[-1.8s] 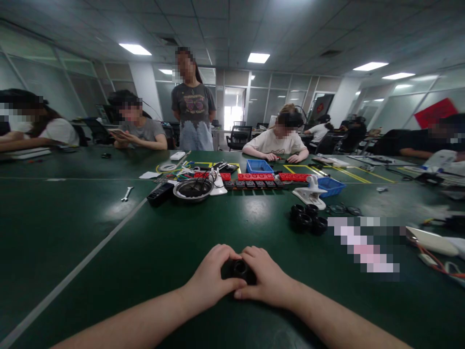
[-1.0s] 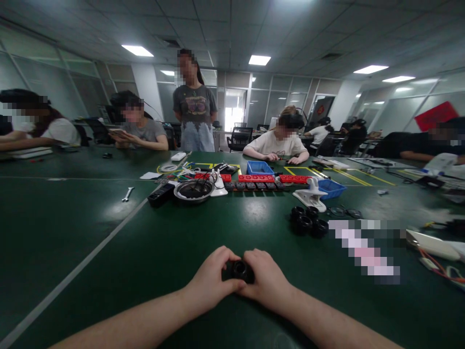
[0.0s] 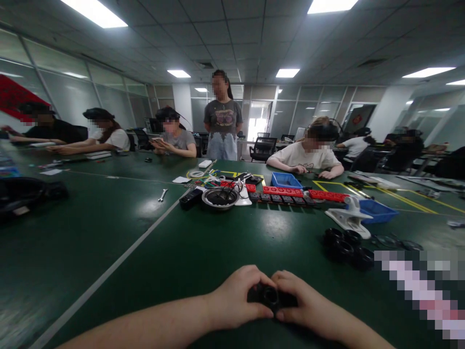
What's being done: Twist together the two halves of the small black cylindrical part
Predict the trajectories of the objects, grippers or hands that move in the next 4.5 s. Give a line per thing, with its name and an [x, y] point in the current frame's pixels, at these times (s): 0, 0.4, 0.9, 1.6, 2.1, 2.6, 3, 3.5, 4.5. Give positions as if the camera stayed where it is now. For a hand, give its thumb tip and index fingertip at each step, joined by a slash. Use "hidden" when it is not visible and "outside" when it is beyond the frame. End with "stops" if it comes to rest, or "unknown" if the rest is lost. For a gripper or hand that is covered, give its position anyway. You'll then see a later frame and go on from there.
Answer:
small black threaded cylinder: [270, 296] [268, 293] [268, 296] [263, 289] [263, 288] [264, 289] [262, 288] [263, 291] [263, 285]
black ring-shaped screw collar: [270, 299] [269, 296] [269, 298] [264, 291] [263, 289] [265, 291] [263, 290] [264, 293] [263, 287]
left hand: [270, 322]/[275, 291] [271, 317]/[268, 288] [273, 322]/[268, 287] [269, 307]/[262, 280] [270, 294]/[265, 283] [265, 310]/[265, 282] [265, 309]/[262, 279] [266, 312]/[263, 284] [265, 306]/[263, 278]
right hand: [274, 321]/[269, 304] [263, 317]/[267, 298] [261, 316]/[268, 302] [253, 302]/[263, 291] [262, 307]/[259, 290] [267, 310]/[259, 292] [258, 308]/[259, 284] [258, 311]/[264, 293] [253, 303]/[261, 285]

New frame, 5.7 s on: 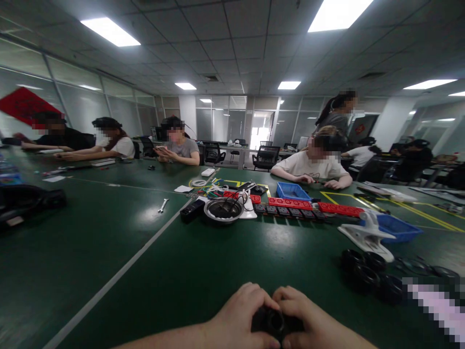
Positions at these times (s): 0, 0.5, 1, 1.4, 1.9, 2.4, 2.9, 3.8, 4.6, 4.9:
left hand: outside/[275, 312] [269, 342]/[271, 307] outside/[270, 316] outside/[274, 315] [279, 348]/[268, 308] outside/[269, 311] outside/[274, 313] [274, 337]/[270, 318] [268, 341]/[279, 322] [270, 333]/[269, 316]
right hand: outside/[273, 331] outside/[266, 315] [267, 343]/[271, 325] outside/[267, 334] [272, 337]/[265, 310] [268, 343]/[274, 327] [279, 347]/[272, 331] outside/[279, 330] outside/[279, 330] outside/[279, 327]

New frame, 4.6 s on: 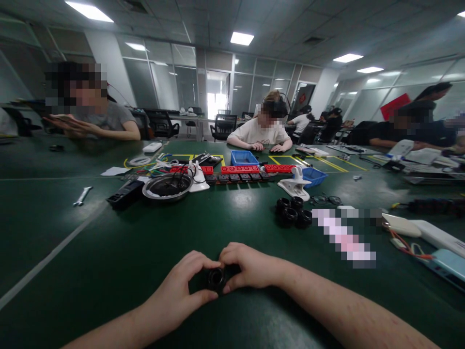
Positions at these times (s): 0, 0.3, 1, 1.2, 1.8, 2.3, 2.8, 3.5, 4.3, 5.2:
left hand: [210, 291]/[220, 272] [213, 284]/[212, 271] [214, 291]/[212, 277] [212, 287]/[211, 274] [212, 292]/[212, 277] [210, 293]/[210, 273] [210, 291]/[210, 273] [211, 294]/[211, 280] [214, 301]/[220, 279] [213, 300]/[220, 279]
right hand: [224, 293]/[221, 278] [209, 299]/[223, 275] [213, 300]/[222, 281] [207, 302]/[219, 274] [212, 305]/[222, 281] [221, 300]/[214, 280] [209, 298]/[217, 277] [213, 304]/[221, 281] [226, 301]/[217, 287] [223, 302]/[221, 284]

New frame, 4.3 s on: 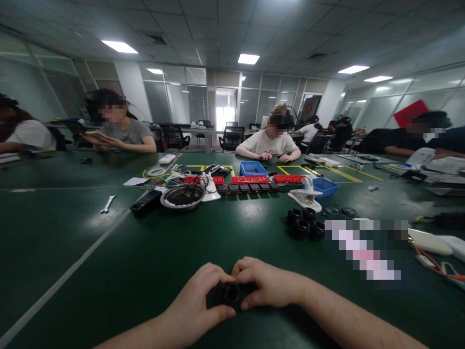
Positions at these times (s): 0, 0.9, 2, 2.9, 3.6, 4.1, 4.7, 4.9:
small black threaded cylinder: [231, 294] [230, 292] [228, 287] [228, 284] [228, 283] [229, 279] [227, 279] [230, 284]
black ring-shaped screw collar: [232, 297] [231, 295] [229, 290] [229, 287] [229, 286] [230, 282] [228, 282] [230, 286]
left hand: [230, 311]/[236, 288] [229, 309]/[235, 288] [229, 302]/[226, 287] [228, 299]/[226, 284] [228, 300]/[231, 281] [227, 292]/[229, 276] [226, 292]/[225, 278] [227, 299]/[229, 278]
right hand: [241, 312]/[232, 297] [238, 313]/[235, 294] [227, 313]/[235, 290] [228, 309]/[236, 289] [234, 308]/[234, 288] [225, 308]/[224, 277] [227, 296]/[233, 282] [228, 309]/[226, 284]

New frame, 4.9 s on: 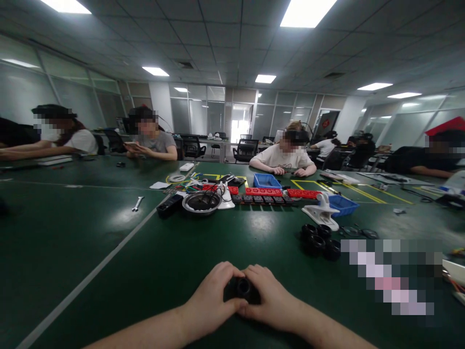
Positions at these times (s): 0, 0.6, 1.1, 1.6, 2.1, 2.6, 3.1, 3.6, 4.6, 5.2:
left hand: [241, 301]/[243, 282] [240, 310]/[240, 287] [240, 303]/[246, 282] [240, 304]/[241, 281] [242, 310]/[244, 283] [240, 306]/[249, 279] [242, 310]/[239, 284] [241, 306]/[248, 280] [247, 316]/[244, 287] [240, 302]/[250, 275]
right hand: [241, 312]/[240, 288] [239, 313]/[245, 295] [249, 310]/[249, 293] [239, 309]/[243, 290] [243, 315]/[245, 292] [248, 315]/[239, 290] [241, 309]/[245, 294] [252, 306]/[248, 293] [243, 318]/[247, 295] [249, 311]/[241, 289]

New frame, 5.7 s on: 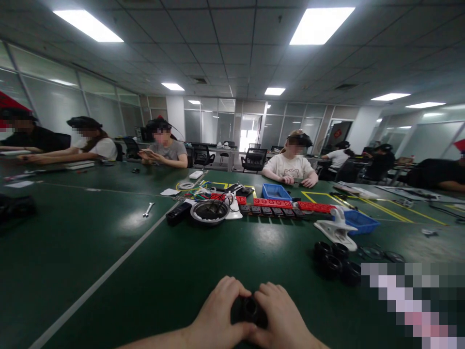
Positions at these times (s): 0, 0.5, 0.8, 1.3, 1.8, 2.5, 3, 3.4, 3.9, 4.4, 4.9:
small black threaded cylinder: [250, 308] [251, 308] [250, 306] [251, 304] [254, 315] [254, 315] [254, 315] [256, 319] [249, 307] [248, 306] [243, 299]
black ring-shaped screw collar: [251, 311] [252, 311] [251, 308] [252, 307] [255, 317] [255, 320] [255, 320] [257, 322] [251, 310] [257, 304] [267, 290]
left hand: [248, 330]/[248, 302] [249, 329]/[255, 302] [250, 329]/[249, 301] [251, 326]/[256, 298] [253, 337]/[255, 308] [251, 323]/[245, 274] [252, 323]/[250, 271] [254, 338]/[265, 305] [251, 323]/[248, 301] [251, 333]/[249, 311] [247, 313]/[243, 296]
right hand: [246, 332]/[253, 315] [258, 336]/[257, 315] [245, 334]/[256, 312] [256, 335]/[248, 301] [257, 345]/[256, 315] [268, 299]/[265, 291] [272, 290]/[267, 257] [265, 345]/[257, 318] [248, 343]/[260, 316] [249, 318]/[248, 294] [266, 300]/[264, 278]

